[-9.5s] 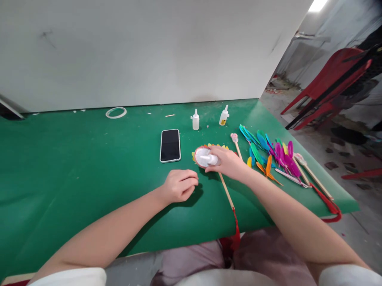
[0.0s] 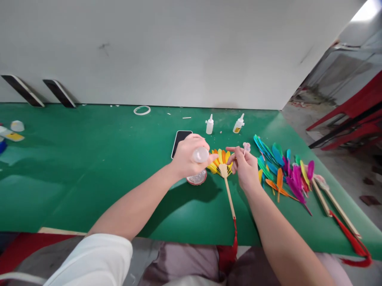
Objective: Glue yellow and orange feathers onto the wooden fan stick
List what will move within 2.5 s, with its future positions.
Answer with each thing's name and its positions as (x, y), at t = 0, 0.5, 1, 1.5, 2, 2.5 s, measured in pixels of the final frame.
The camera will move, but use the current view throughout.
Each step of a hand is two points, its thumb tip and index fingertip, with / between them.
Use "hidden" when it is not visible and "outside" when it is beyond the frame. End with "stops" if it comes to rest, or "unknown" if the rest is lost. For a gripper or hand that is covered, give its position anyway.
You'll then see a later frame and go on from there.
glue bottle with yellow label and wide white cap: (201, 156) (197, 165) (195, 165) (193, 165) stops
pinkish metal tweezers: (234, 156) (232, 159) (231, 159) (231, 158) (229, 160) (227, 160)
left hand: (216, 157)/(206, 156) (214, 157)/(205, 161) (212, 156)/(198, 159) (207, 152)/(196, 158) stops
right hand: (237, 147)/(227, 150) (236, 148)/(227, 152) (230, 151)/(223, 155) (228, 151)/(221, 157) (225, 154)/(219, 159) (221, 155)/(217, 162)

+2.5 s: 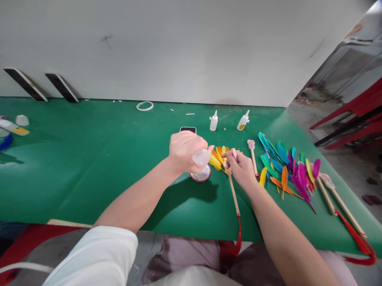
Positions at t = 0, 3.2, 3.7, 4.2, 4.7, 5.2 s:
glue bottle with yellow label and wide white cap: (202, 158) (177, 212) (194, 174) (179, 158) (177, 157) (180, 158)
pinkish metal tweezers: (232, 156) (231, 177) (225, 182) (260, 167) (261, 146) (222, 154)
left hand: (212, 147)/(204, 153) (216, 196)/(229, 183) (200, 177)/(201, 165) (180, 149)/(185, 155) (172, 147)/(181, 156) (172, 143)/(182, 158)
right hand: (226, 152)/(221, 158) (227, 176)/(236, 185) (224, 181)/(231, 189) (256, 168)/(255, 165) (251, 139)/(244, 148) (219, 148)/(212, 157)

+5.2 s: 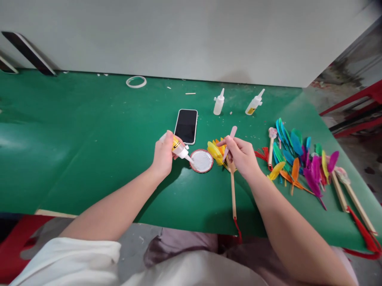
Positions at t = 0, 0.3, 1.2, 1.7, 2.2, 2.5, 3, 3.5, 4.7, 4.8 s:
glue bottle with yellow label and wide white cap: (178, 147) (177, 147) (191, 151) (189, 148) (173, 142) (170, 143) (170, 143) (171, 144) (237, 104) (236, 109)
pinkish metal tweezers: (229, 143) (225, 145) (224, 147) (224, 146) (222, 151) (218, 156) (217, 158) (217, 158) (288, 148) (287, 148)
left hand: (168, 129)/(181, 146) (166, 126)/(181, 147) (182, 138)/(195, 143) (183, 139)/(195, 135) (169, 133)/(178, 132) (167, 134)/(173, 136) (164, 134)/(173, 137) (167, 135)/(175, 137) (256, 44)/(243, 94) (250, 62)/(243, 102)
right hand: (226, 136)/(217, 146) (221, 140)/(214, 149) (219, 141)/(213, 150) (219, 142)/(214, 150) (212, 156)/(213, 152) (211, 160)/(211, 158) (211, 163)/(209, 161) (211, 162)/(209, 161) (283, 150)/(283, 145) (282, 149)/(282, 145)

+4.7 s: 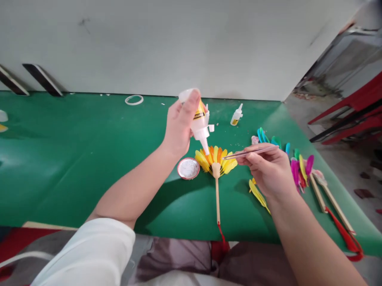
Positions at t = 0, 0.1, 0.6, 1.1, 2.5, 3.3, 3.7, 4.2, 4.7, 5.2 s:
glue bottle with yellow label and wide white cap: (198, 118) (200, 122) (203, 123) (207, 125) (205, 124) (206, 124) (197, 126) (189, 141) (189, 151) (193, 154)
pinkish metal tweezers: (249, 152) (249, 151) (245, 153) (242, 154) (241, 154) (241, 153) (247, 149) (248, 150) (250, 151) (262, 152)
left hand: (198, 81)/(204, 111) (200, 91)/(207, 116) (197, 88)/(209, 119) (203, 95)/(210, 122) (203, 94)/(208, 123) (205, 93)/(212, 120) (190, 106)/(203, 125) (178, 130)/(191, 138) (183, 147)/(189, 145) (192, 154)/(191, 148)
right hand: (244, 153)/(246, 150) (244, 153)/(246, 150) (240, 155)/(241, 151) (236, 157)/(237, 153) (237, 156)/(239, 153) (238, 154)/(240, 152) (243, 149)/(244, 148) (244, 149)/(245, 148) (244, 152)/(247, 150) (253, 154)/(257, 150)

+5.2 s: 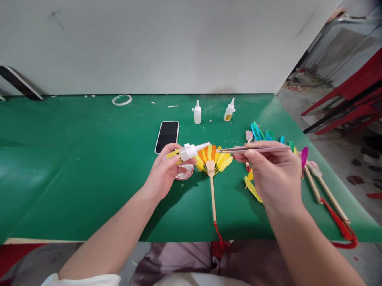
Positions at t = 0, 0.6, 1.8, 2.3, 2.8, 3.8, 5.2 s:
glue bottle with yellow label and wide white cap: (182, 155) (168, 143) (174, 147) (175, 146) (187, 135) (215, 131) (215, 131)
pinkish metal tweezers: (254, 149) (250, 157) (245, 164) stops
left hand: (181, 155)/(181, 148) (171, 145)/(173, 141) (181, 155)/(178, 144) (181, 155)/(179, 145) (194, 143)/(192, 135) (208, 141)/(215, 135) (222, 159)/(226, 163)
right hand: (245, 151)/(248, 147) (243, 158)/(242, 158) (235, 164)/(234, 163) stops

